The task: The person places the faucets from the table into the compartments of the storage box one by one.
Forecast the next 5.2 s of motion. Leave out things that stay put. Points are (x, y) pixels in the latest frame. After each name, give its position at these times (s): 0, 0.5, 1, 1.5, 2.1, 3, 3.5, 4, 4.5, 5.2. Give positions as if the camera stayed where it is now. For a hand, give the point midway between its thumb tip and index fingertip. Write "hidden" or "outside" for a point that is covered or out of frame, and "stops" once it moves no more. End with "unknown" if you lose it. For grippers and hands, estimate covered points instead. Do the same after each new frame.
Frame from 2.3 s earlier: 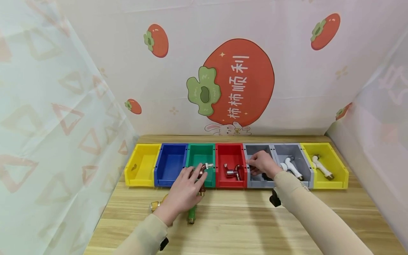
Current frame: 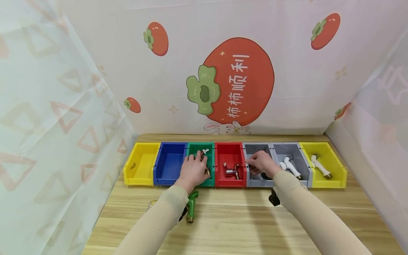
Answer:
green faucet: (191, 203) (191, 203) (191, 203) (191, 203) (191, 203) (191, 202) (191, 195) (189, 179) (183, 167) (178, 157)
left hand: (205, 167) (206, 167) (205, 167) (208, 179) (202, 209) (195, 217) (193, 210) (190, 193) (187, 181) (181, 170)

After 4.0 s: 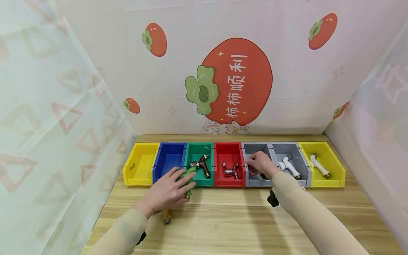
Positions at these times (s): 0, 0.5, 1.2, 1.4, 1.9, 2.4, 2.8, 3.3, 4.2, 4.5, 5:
green faucet: (187, 178) (182, 167) (177, 157) (176, 156) (176, 154) (174, 155) (174, 156) (174, 157) (175, 161) stops
left hand: (189, 193) (186, 181) (180, 170) (179, 168) (179, 166) (178, 166) (176, 168) (176, 168) (174, 177) (171, 187) (171, 206)

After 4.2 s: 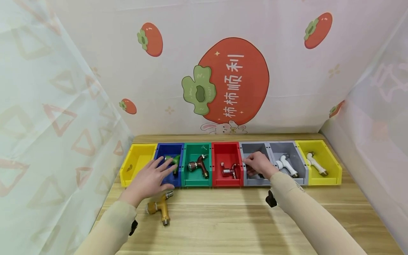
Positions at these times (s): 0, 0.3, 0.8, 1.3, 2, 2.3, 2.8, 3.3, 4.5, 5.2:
golden yellow faucet: (161, 205) (161, 205) (161, 205) (163, 205) (162, 205) (157, 194) (149, 174) (147, 163) (139, 160) (141, 163)
left hand: (172, 178) (169, 188) (169, 207) (169, 215) (164, 220) (160, 209) (153, 187) (150, 177) (142, 170) (143, 171)

